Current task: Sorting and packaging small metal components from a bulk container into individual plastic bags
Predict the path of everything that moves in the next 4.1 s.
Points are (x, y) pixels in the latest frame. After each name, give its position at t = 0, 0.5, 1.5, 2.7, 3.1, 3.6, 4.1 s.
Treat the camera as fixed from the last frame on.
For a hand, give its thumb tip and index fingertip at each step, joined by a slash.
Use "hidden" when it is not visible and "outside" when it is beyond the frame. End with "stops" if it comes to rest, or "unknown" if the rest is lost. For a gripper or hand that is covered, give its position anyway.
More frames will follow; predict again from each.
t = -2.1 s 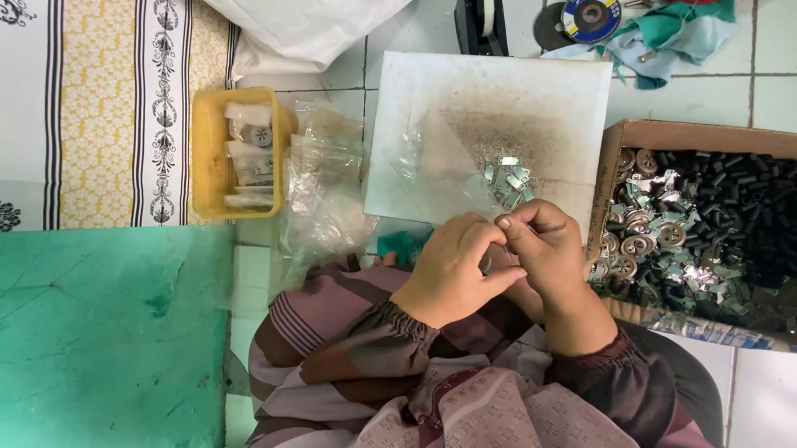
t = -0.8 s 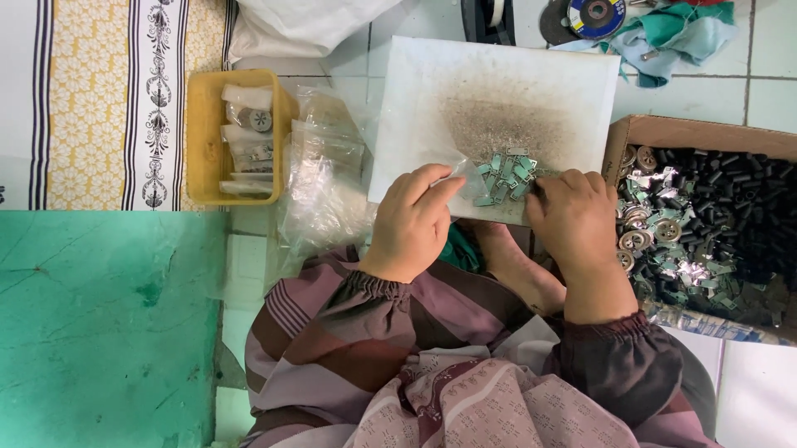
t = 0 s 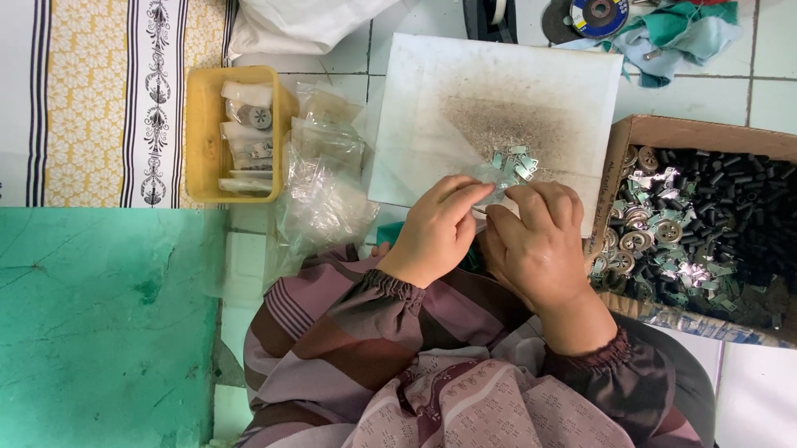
clear plastic zip bag: (430, 152) (424, 158) (418, 157) (432, 158) (412, 175) (415, 169) (421, 178)
small flat metal tab: hidden hidden hidden hidden hidden (516, 170) (531, 165)
left hand: (464, 201)/(496, 182) (429, 196)/(456, 175) (408, 181)/(431, 144) (495, 232)/(520, 199) (390, 190)/(394, 156) (391, 188)/(400, 151) (403, 189)/(420, 156)
right hand: (492, 208)/(490, 210) (569, 183)/(574, 172) (519, 201)/(524, 189) (505, 227)/(511, 213) (552, 186)/(558, 173) (516, 181)/(524, 165) (539, 176)/(537, 168)

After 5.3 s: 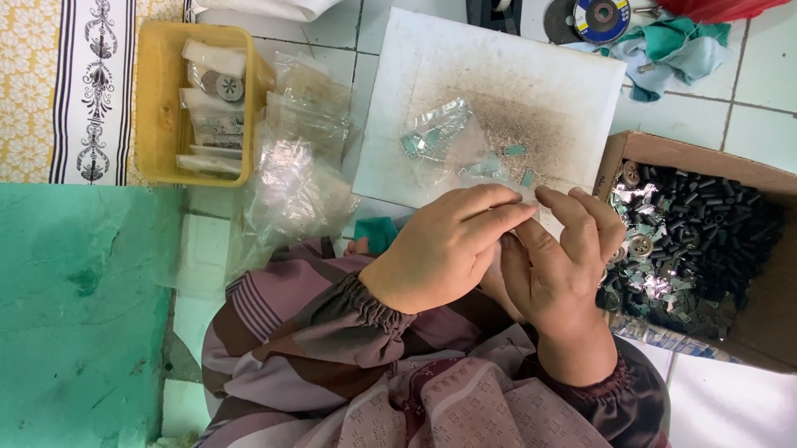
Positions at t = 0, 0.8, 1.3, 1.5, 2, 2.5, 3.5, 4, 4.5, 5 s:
left hand: (497, 234)/(533, 207) (453, 197)/(485, 167) (455, 197)/(490, 167) (456, 197)/(491, 168) (460, 199)/(494, 169) (461, 199)/(496, 170) (476, 203)/(507, 180) stops
right hand: (514, 229)/(513, 209) (501, 205)/(503, 180) (496, 208)/(503, 185) (499, 210)/(497, 182) (486, 214)/(486, 185) (487, 212)/(488, 183) (485, 213)/(498, 176) stops

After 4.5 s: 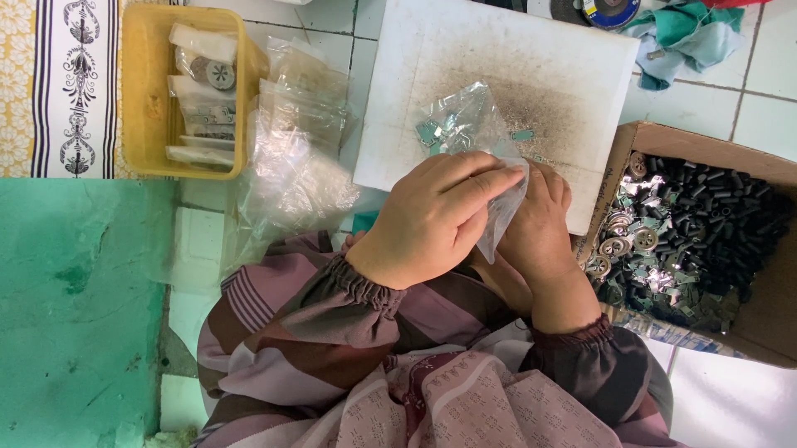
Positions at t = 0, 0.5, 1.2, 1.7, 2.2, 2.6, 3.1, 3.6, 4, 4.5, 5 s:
right hand: (486, 202)/(500, 164) (485, 203)/(499, 165) (483, 205)/(497, 165) (484, 206)/(496, 166) (487, 208)/(500, 167) (487, 211)/(498, 172) (486, 211)/(498, 174) stops

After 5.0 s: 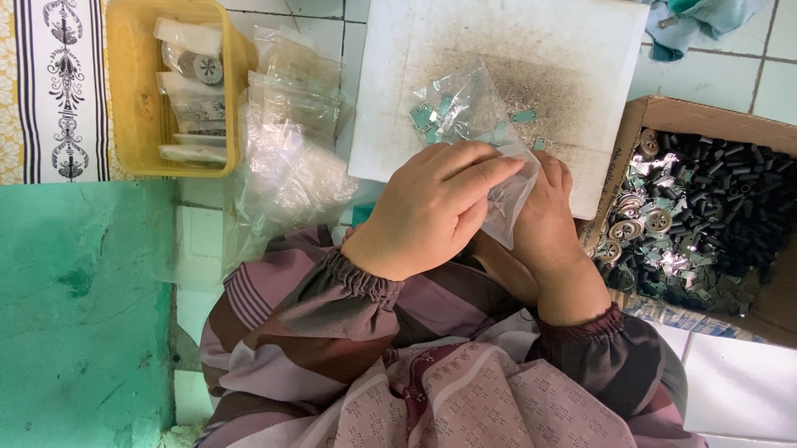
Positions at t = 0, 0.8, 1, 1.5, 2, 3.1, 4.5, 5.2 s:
clear plastic zip bag: (478, 131) (477, 132) (476, 131) (473, 129) (469, 129) (465, 131) (466, 130) (459, 137)
left hand: (484, 185)/(518, 161) (483, 184)/(517, 160) (483, 184)/(517, 162) (485, 186)/(518, 162) (488, 185)/(519, 163) (487, 187)/(518, 164) (470, 183)/(505, 157) (432, 165)/(464, 141)
right hand: (483, 202)/(491, 160) (480, 206)/(490, 161) (481, 203)/(487, 163) (486, 199)/(493, 161) (490, 197)/(498, 157) (491, 193)/(499, 156) (530, 181)/(532, 161) (495, 188)/(498, 166)

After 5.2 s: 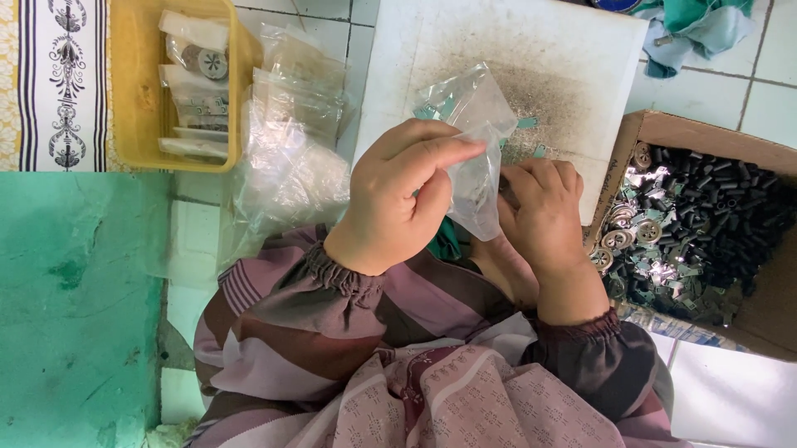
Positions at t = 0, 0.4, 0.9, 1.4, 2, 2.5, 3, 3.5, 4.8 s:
clear plastic zip bag: (473, 139) (472, 140) (470, 140) (471, 137) (470, 134) (465, 132) (465, 133) (467, 133) (383, 311)
small flat metal tab: hidden hidden (551, 169) (498, 218) hidden hidden hidden hidden hidden
left hand: (443, 166)/(479, 143) (451, 171)/(488, 145) (464, 187)/(504, 159) (489, 208)/(526, 177) (483, 201)/(521, 169) (450, 173)/(488, 137) (458, 182)/(497, 149) (472, 196)/(510, 164) (366, 301)/(384, 287)
right hand: (496, 193)/(499, 173) (510, 176)/(508, 169) (573, 174)/(566, 165) (518, 218)/(512, 217) (541, 217)/(542, 200) (515, 211)/(519, 191) (555, 190)/(549, 187) (552, 198)/(557, 192) (513, 179)/(512, 172)

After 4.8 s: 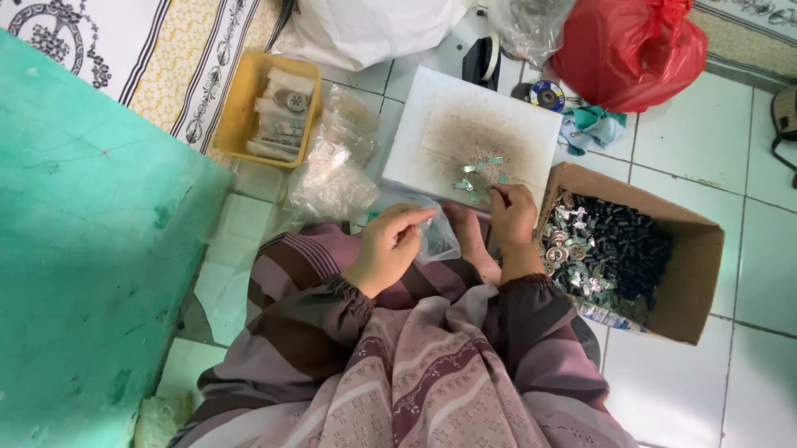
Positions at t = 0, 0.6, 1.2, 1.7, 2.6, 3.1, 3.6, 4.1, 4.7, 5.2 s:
clear plastic zip bag: (430, 230) (435, 230) (432, 222) (443, 221) (439, 230) (449, 227) (449, 221) (450, 221) (437, 226) (441, 227)
left hand: (417, 227)/(436, 209) (426, 228)/(445, 212) (418, 218)/(437, 198) (427, 217)/(446, 200) stops
right hand: (496, 191)/(495, 187) (440, 231)/(438, 223) (499, 200)/(500, 191) (471, 202)/(471, 183) (442, 217)/(437, 215) (471, 193)/(477, 176) (473, 183)/(470, 181) (480, 159)/(471, 161) (441, 211)/(435, 214) (448, 222)/(441, 214)

